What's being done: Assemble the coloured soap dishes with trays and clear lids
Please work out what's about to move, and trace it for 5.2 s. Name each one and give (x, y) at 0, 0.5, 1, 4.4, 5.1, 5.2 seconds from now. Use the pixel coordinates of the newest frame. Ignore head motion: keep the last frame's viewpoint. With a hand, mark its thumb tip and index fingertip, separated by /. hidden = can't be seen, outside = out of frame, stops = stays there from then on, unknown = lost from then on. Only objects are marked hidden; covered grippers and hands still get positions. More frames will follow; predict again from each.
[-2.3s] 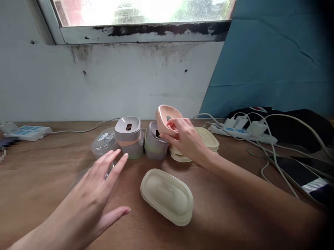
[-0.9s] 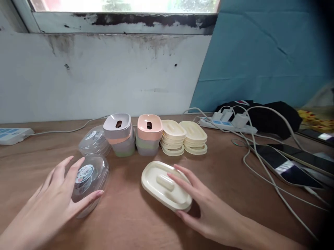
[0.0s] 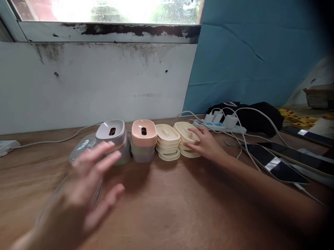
left hand: (114, 182)/(119, 155) (85, 143)/(85, 139) (85, 138)/(86, 140) unknown
right hand: (185, 143)/(189, 130) (184, 142)/(184, 135) (186, 143)/(185, 135) (169, 215)/(155, 187) (157, 207)/(146, 182) (158, 211)/(147, 182)

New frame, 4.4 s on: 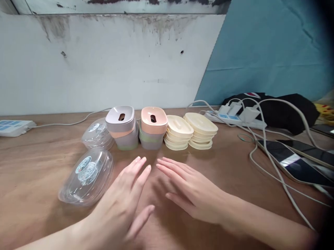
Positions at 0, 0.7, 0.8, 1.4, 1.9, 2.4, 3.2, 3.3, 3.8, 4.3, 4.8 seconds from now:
cream oval tray: (201, 124) (201, 124) (201, 124) (201, 124) (201, 124) (201, 124) (201, 124) (201, 124) (199, 122) (211, 110) (160, 180)
right hand: (173, 199)/(161, 173) (162, 191)/(152, 168) (162, 194)/(152, 168) (163, 196)/(153, 169) (164, 192)/(153, 168) (164, 189)/(154, 170) (181, 161)/(175, 157) (194, 143)/(190, 136) (200, 130)/(203, 124) (216, 124)/(214, 119) (182, 197)/(165, 157)

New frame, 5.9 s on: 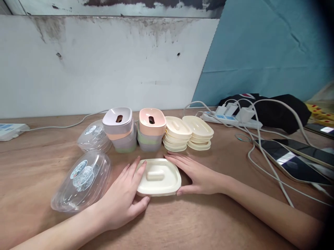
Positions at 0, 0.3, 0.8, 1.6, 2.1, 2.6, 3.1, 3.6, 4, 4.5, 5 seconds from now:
pink soap dish: (152, 121) (152, 121) (152, 121) (149, 119) (161, 123) (166, 167) (162, 175) (161, 177) (160, 175) stops
cream oval tray: (158, 177) (158, 177) (158, 176) (159, 176) (158, 175) (155, 185) (159, 195) (161, 198) hidden hidden hidden

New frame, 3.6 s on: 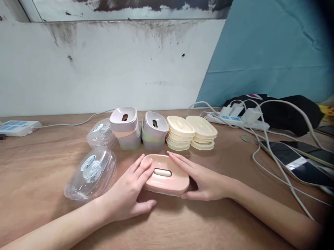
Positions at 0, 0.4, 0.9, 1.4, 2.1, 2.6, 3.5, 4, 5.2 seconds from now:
clear lid with sticker: (90, 170) (90, 170) (90, 170) (89, 175) (91, 174) (109, 151) (162, 173) stops
left hand: (150, 198)/(157, 167) (149, 192)/(155, 168) (135, 176)/(128, 156) (106, 159)/(90, 162) (102, 160)/(96, 151) (130, 179)/(125, 132) (160, 192)/(165, 165) (164, 193)/(165, 166) (160, 194)/(160, 164)
right hand: (183, 196)/(170, 153) (179, 193)/(171, 151) (180, 188)/(171, 151) (180, 188)/(171, 151) (180, 189)/(171, 151) (180, 190)/(171, 151) (179, 196)/(170, 152) (178, 197)/(170, 151) (178, 193)/(166, 160)

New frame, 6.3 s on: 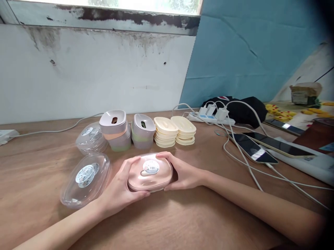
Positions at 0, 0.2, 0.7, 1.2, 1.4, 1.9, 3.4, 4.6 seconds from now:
pink soap dish: (150, 176) (173, 172) (205, 132) (202, 131) stops
cream oval tray: (184, 125) (184, 125) (184, 125) (184, 125) (184, 125) (184, 125) (181, 124) (150, 169)
clear lid with sticker: (150, 170) (173, 166) (206, 127) (201, 126) stops
left hand: (147, 190)/(142, 156) (143, 191)/(136, 156) (143, 192)/(142, 163) (148, 192)/(149, 167) (147, 188)/(146, 164) (148, 188)/(146, 164) unknown
right hand: (167, 192)/(157, 157) (187, 189)/(183, 153) (198, 137)/(213, 124) (166, 182)/(156, 159) (157, 192)/(145, 170) unknown

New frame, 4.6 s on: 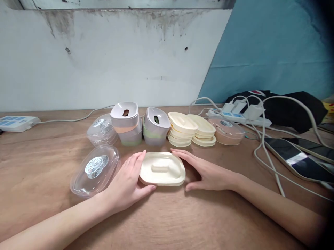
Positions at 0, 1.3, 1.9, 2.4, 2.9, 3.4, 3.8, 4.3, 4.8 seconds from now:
cream oval tray: (162, 169) (162, 171) (162, 170) (161, 171) (157, 182) (163, 184) hidden hidden hidden
grey-lilac soap dish: (157, 120) (157, 120) (157, 110) (179, 148) (162, 164) (162, 167) stops
clear lid with sticker: (95, 169) (95, 169) (95, 169) (95, 169) (95, 169) (95, 169) (95, 169) (95, 168) (85, 166)
left hand: (152, 184)/(148, 151) (154, 186)/(150, 157) (153, 185)/(149, 157) (153, 187)/(147, 152) (151, 186)/(138, 143) (153, 186)/(146, 156) (152, 187)/(146, 160) (102, 177)/(89, 155) (86, 167)/(81, 152)
right hand: (185, 190)/(171, 154) (172, 155)/(169, 130) (156, 128)/(155, 113) (191, 172)/(183, 154) (186, 180)/(168, 172) (184, 185)/(168, 159) (183, 184)/(168, 158) (182, 180)/(168, 158) (182, 181)/(170, 155)

